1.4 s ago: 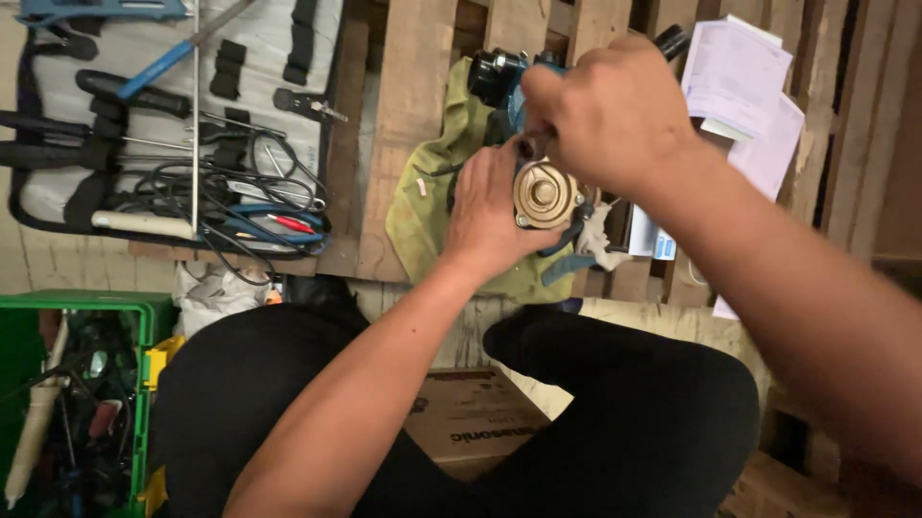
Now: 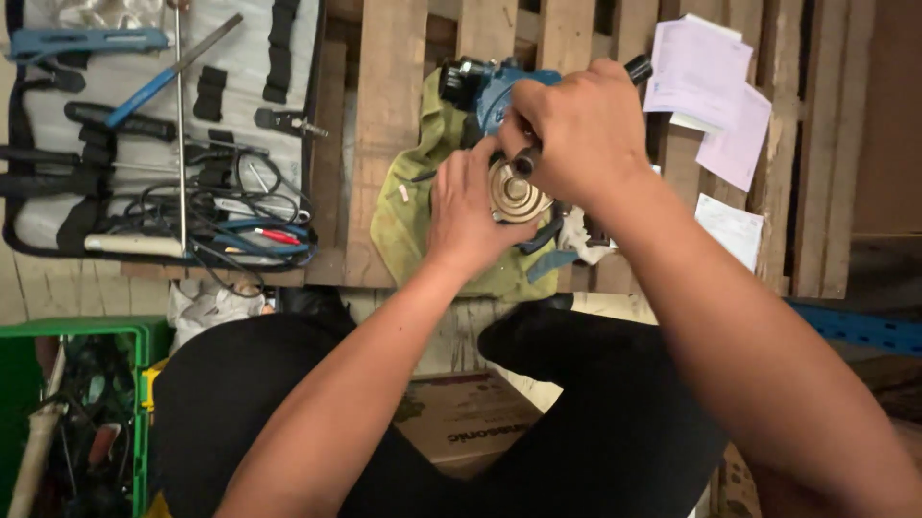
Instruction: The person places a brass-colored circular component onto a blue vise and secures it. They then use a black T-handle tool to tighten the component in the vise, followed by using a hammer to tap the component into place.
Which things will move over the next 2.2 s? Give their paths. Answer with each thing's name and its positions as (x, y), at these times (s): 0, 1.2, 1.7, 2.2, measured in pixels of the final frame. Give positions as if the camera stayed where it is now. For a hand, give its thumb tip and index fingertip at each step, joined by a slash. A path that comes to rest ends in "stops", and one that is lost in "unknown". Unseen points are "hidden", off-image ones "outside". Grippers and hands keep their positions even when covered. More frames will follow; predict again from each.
black socket wrench: (582, 114) (729, 219) (691, 181) (684, 186)
left hand: (533, 226)/(495, 143) (520, 184)/(496, 118) stops
right hand: (535, 124)/(543, 139) (727, 215)/(730, 213) (693, 191)/(695, 186) (714, 178)/(723, 178)

